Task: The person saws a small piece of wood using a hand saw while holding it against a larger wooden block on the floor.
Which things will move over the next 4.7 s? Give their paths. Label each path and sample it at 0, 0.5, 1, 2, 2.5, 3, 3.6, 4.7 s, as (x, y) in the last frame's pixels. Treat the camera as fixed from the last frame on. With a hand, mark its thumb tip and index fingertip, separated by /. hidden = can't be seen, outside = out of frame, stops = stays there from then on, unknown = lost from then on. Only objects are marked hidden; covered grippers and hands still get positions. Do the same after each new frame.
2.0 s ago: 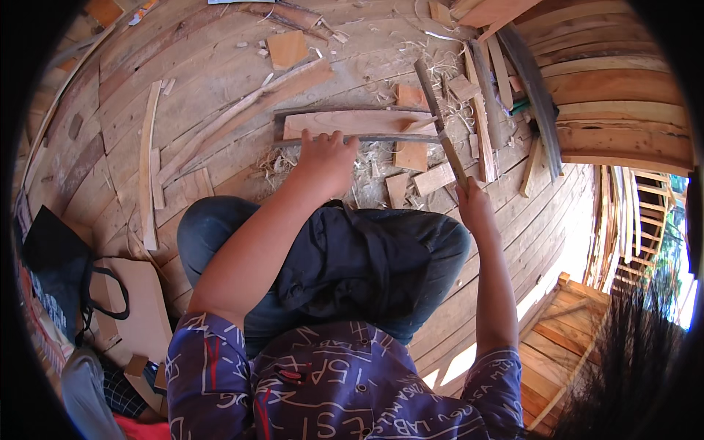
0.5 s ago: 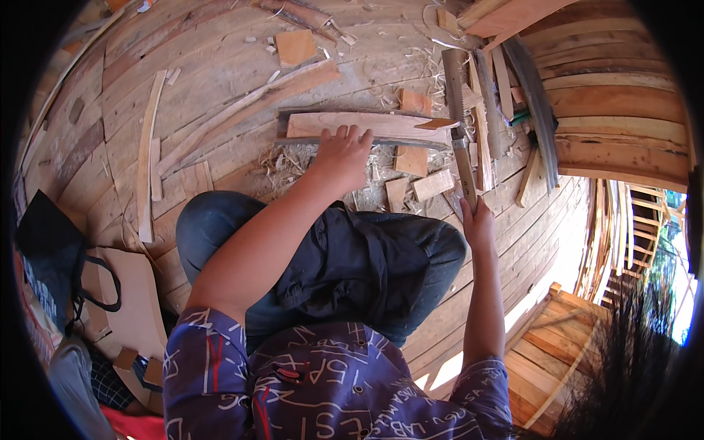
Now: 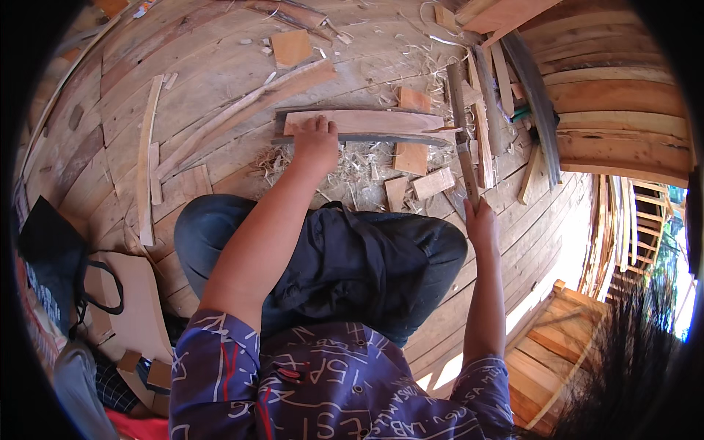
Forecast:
hand saw with long wooden handle: (464, 154) (483, 138) (450, 144) (458, 150) (477, 129) (446, 145) (443, 174) (466, 129)
small square piece of wood: (442, 130) (468, 106) (424, 109) (436, 128) (462, 103) (424, 120) (423, 139) (447, 106)
left hand: (327, 148)/(329, 123) (326, 150)/(328, 125) (366, 139)/(362, 88) (326, 149)/(329, 110) (321, 145)/(322, 118) (344, 154)/(343, 108) (400, 160)/(407, 140) (321, 154)/(319, 123)
right hand: (465, 201)/(474, 209) (468, 188)/(476, 195) (448, 197)/(459, 201) (464, 193)/(469, 204) (468, 180)/(471, 190) (450, 196)/(456, 206) (435, 230)/(439, 231) (462, 180)/(468, 188)

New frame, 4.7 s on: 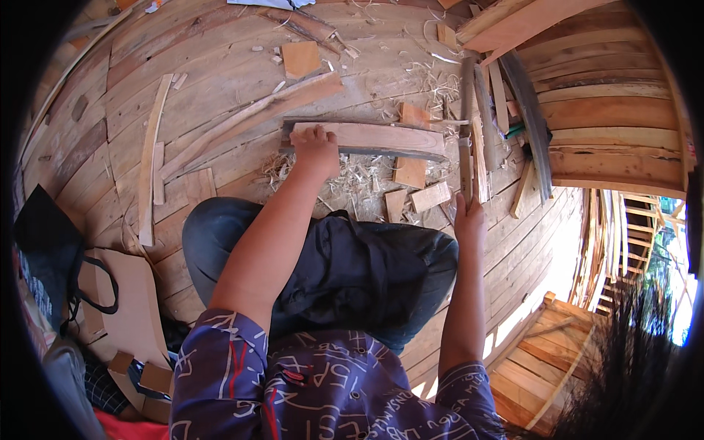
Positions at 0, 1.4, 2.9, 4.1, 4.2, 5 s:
hand saw with long wooden handle: (465, 145) (447, 183) (435, 161) stops
small square piece of wood: (449, 122) (432, 157) (415, 140) (424, 137) stops
left hand: (326, 164)/(325, 133) (396, 162)/(423, 138) (351, 169)/(348, 128) (325, 167)/(323, 127) (325, 167)/(323, 126) (337, 162)/(334, 122)
right hand: (460, 194)/(466, 201) (437, 236)/(438, 245) (445, 206)/(451, 213) (453, 194)/(458, 195) (453, 193)/(456, 195) (451, 197)/(454, 200)

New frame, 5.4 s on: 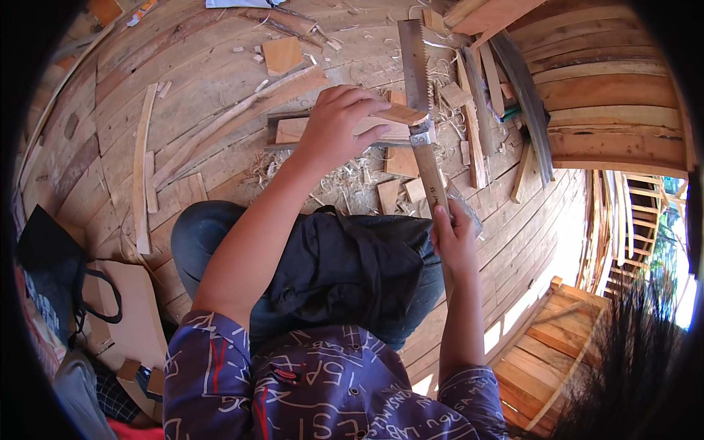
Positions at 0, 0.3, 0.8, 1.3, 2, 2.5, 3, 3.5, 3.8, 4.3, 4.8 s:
hand saw with long wooden handle: (422, 148) (412, 161) (412, 166) (410, 165) (408, 163) (415, 163) (416, 165) (417, 167) (419, 167) (442, 151) (480, 123)
small square piece of wood: (400, 114) (394, 131) (398, 133) (398, 127) (394, 128) (400, 129) (401, 132) (403, 133) (406, 136) (423, 127) (470, 94)
left hand: (383, 130)/(384, 106) (384, 145)/(388, 126) (383, 145)/(388, 129) (388, 141)/(384, 128) (387, 137)/(383, 124) (375, 137)/(393, 122) (375, 140)/(395, 123) (376, 138)/(397, 124) (378, 139)/(397, 126) (322, 153)/(324, 126) (315, 165)/(318, 133)
right hand: (438, 205)/(432, 215) (427, 222)/(424, 229) (416, 233)/(418, 231) (411, 233)/(414, 230) (412, 230)/(414, 228) (420, 226)/(422, 228) (417, 229)/(422, 231) (418, 231)/(421, 232) (419, 230)/(422, 233) (447, 194)/(453, 199) (466, 177)/(470, 183)

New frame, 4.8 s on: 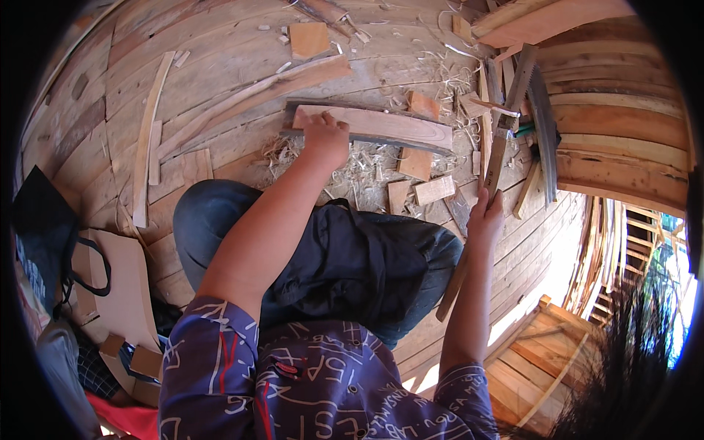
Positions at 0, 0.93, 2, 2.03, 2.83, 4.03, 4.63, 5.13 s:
hand saw with long wooden handle: (500, 137) (444, 167) (433, 168) (433, 168) (453, 147) (443, 156) (427, 170) (434, 176)
small square piece of wood: (495, 108) (436, 133) (431, 134) (431, 134) (440, 116) (432, 124) (428, 136) (434, 144)
left hand: (330, 155)/(337, 124) (402, 137)/(421, 117) (406, 135)/(408, 122) (406, 135)/(408, 122) (354, 151)/(354, 111) (389, 145)/(391, 104) (405, 148)/(415, 128) (415, 153)/(436, 134)
right hand: (480, 188)/(482, 194) (437, 224)/(433, 234) (417, 231)/(419, 241) (417, 231)/(419, 241) (450, 196)/(454, 204) (445, 209)/(438, 224) (424, 233)/(416, 246) (432, 239)/(424, 251)

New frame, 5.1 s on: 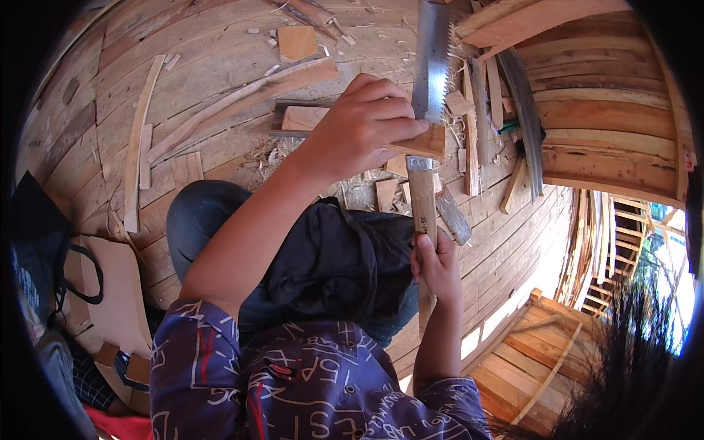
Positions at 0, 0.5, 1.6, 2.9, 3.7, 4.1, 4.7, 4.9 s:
hand saw with long wooden handle: (420, 170) (431, 174) (428, 154) (454, 168) (446, 199) (452, 193) (490, 168) (510, 171)
small square piece of wood: (419, 140) (425, 145) (411, 132) (399, 106) (398, 102) (425, 50) (494, 155) (502, 234)
left hand: (402, 147)/(421, 128) (389, 136)/(397, 116) (322, 163)/(318, 123) (343, 157)/(339, 116) (379, 106)/(385, 92) (405, 40)/(396, 42) (438, 127)/(429, 105) (423, 205)/(434, 203)
right hand: (421, 231)/(414, 244) (424, 233)/(418, 243) (434, 193)/(441, 195) (447, 220)/(447, 229) (431, 242)/(429, 243) (432, 238)/(430, 241) (446, 229)/(445, 222) (460, 238)/(456, 222)

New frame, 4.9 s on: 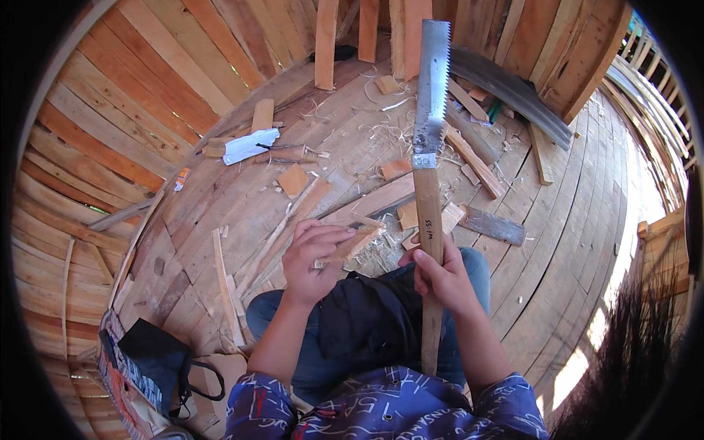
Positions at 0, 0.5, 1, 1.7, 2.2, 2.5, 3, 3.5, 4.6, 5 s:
hand saw with long wooden handle: (425, 172) (435, 173) (422, 174) (390, 114) (411, 151) (437, 132) (460, 200) (469, 205) (437, 202) (436, 203)
small square piece of wood: (354, 240) (385, 287) (371, 267) (318, 230) (373, 238) (407, 239) (377, 191) (403, 188) (401, 180) (399, 180)
left hand: (349, 249)/(333, 247) (372, 295)/(372, 302) (348, 270)/(350, 272) (313, 240)/(303, 248) (369, 249)/(356, 245) (398, 259)/(392, 253) (370, 203)/(363, 198) (389, 207)/(391, 195) (410, 195)/(390, 178) (408, 191)/(391, 179)
right hand: (415, 252)/(415, 241) (409, 266)/(419, 253) (397, 262)/(410, 248) (384, 177)/(396, 173) (391, 247)/(415, 234) (422, 238)/(445, 224) (478, 239)/(480, 244) (478, 240)/(485, 236) (458, 231)/(459, 222) (456, 233)/(458, 224)

